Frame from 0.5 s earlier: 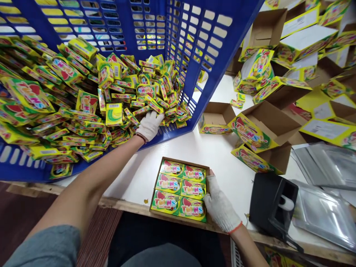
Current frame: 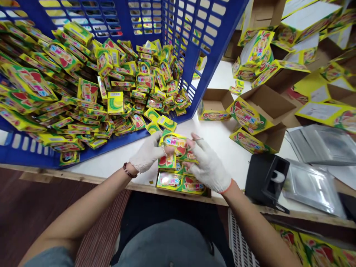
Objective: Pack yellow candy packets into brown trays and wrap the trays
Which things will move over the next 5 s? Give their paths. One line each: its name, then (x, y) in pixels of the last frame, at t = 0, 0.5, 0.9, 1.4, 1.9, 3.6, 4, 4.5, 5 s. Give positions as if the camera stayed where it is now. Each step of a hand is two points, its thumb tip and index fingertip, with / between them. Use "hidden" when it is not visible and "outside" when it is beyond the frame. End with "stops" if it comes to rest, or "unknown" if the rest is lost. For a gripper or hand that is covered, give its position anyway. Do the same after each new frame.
yellow candy packet: (174, 142) (195, 157) (191, 160) (194, 155) (194, 155) (194, 155) (194, 155) (194, 155) hidden
yellow candy packet: (167, 159) (144, 163) (156, 164) (162, 161) (177, 160) (194, 167) (194, 167) (194, 167) hidden
yellow candy packet: (154, 129) (158, 140) (158, 140) (158, 140) (159, 140) (180, 150) (179, 150) (180, 151) hidden
yellow candy packet: (167, 123) (177, 137) (177, 137) (177, 137) (177, 137) (176, 133) (175, 132) (197, 131) hidden
left hand: (175, 149)/(173, 137) (147, 154)/(146, 148) (154, 161)/(148, 151) (159, 158)/(154, 147) (155, 143)/(160, 134) (179, 155)/(180, 147) (175, 147)/(179, 147) (182, 160)/(184, 154) (197, 156)/(199, 144)
right hand: (189, 159)/(183, 141) (194, 171)/(186, 165) (193, 173)/(188, 161) (180, 178)/(178, 178) (185, 158)/(184, 148) (178, 140)/(176, 131) (178, 138)/(176, 130) (200, 130)/(199, 132) unknown

